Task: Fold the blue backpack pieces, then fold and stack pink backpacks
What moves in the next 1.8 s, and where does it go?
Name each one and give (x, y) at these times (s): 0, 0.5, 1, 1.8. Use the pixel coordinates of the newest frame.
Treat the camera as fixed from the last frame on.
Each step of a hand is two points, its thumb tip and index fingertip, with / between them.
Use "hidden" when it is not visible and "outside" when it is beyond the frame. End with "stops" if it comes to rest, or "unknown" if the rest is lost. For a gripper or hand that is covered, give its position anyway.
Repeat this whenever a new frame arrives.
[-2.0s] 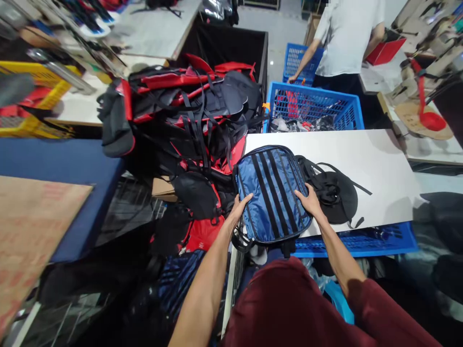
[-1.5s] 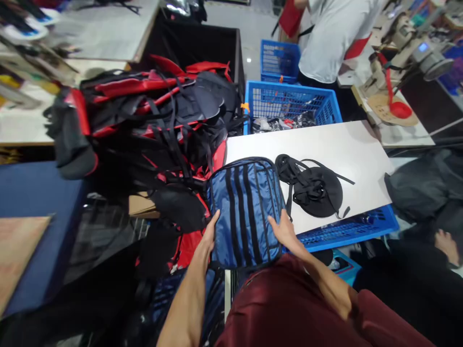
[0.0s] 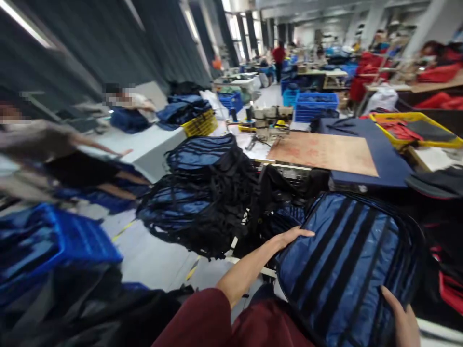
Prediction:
blue backpack panel with black stripes: (347, 265) (245, 173) (202, 172) (187, 177)
left hand: (316, 235)/(317, 235) (182, 177)/(195, 172) (184, 183)/(183, 191) (174, 191)/(150, 201)
right hand: (380, 287)/(385, 286) (277, 147)/(278, 156) (204, 149)/(213, 147) (207, 171)/(210, 158)

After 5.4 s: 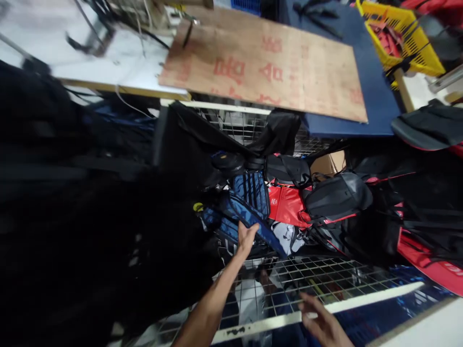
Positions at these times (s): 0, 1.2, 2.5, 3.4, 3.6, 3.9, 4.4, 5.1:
blue backpack panel with black stripes: (252, 222) (300, 302) (335, 280) (409, 317) (352, 314) outside outside outside
left hand: (257, 223)/(251, 218) outside/(290, 328) outside unknown
right hand: (301, 311)/(297, 290) outside outside outside outside unknown

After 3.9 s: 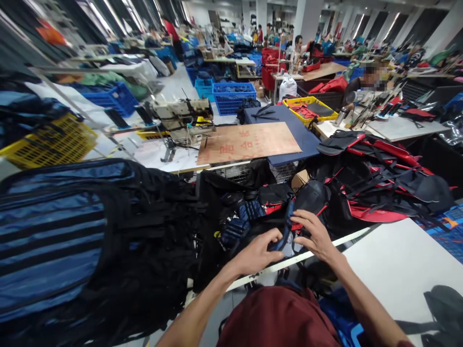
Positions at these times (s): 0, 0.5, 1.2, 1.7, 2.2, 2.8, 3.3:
blue backpack panel with black stripes: (287, 227) (269, 244) (271, 230) (286, 229) (265, 218) (278, 195) (120, 168)
left hand: (283, 257)/(281, 248) (227, 232)/(232, 230) (253, 237)/(259, 228) (226, 307)/(219, 294) (146, 232)/(147, 226) (197, 240)/(199, 238) outside
right hand: (292, 240)/(288, 222) (294, 258)/(300, 252) (279, 224)/(277, 215) unknown

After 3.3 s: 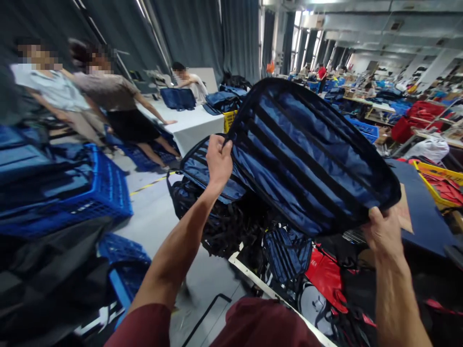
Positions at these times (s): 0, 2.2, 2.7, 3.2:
blue backpack panel with black stripes: (307, 159) (242, 149) stops
left hand: (231, 138)/(225, 146) (242, 156)/(242, 151) (234, 145)/(236, 138) unknown
right hand: (359, 206)/(362, 193) (286, 212)/(287, 210) (299, 260)/(301, 261) (302, 284)/(303, 286)

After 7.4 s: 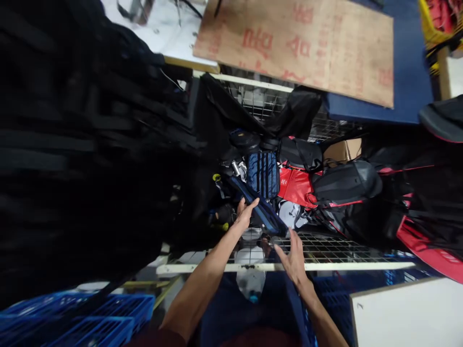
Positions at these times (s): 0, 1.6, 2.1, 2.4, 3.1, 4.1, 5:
blue backpack panel with black stripes: (257, 205) (260, 302) (327, 268) (384, 290) (278, 295) outside hidden
left hand: (260, 200)/(253, 198) (241, 246)/(223, 248) (198, 319)/(191, 263) (133, 251)/(136, 223) unknown
right hand: (278, 244)/(288, 228) outside/(287, 336) (367, 277)/(366, 263) outside/(435, 294) outside/(323, 298) outside/(369, 341) unknown

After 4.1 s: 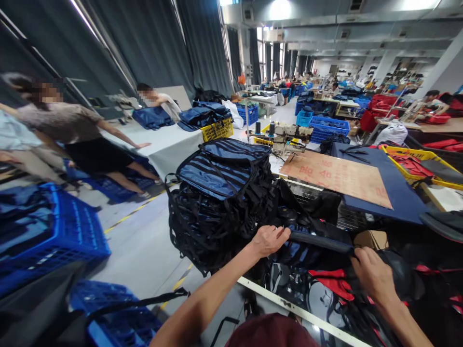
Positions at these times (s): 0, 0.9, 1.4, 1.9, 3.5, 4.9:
blue backpack panel with black stripes: (318, 246) (355, 281) (335, 258) (340, 272) (279, 171) hidden
left hand: (284, 232)/(287, 235) (282, 301)/(277, 285) (263, 215)/(271, 214) (288, 254)/(286, 247) (244, 203)/(246, 201) (268, 278)/(267, 274)

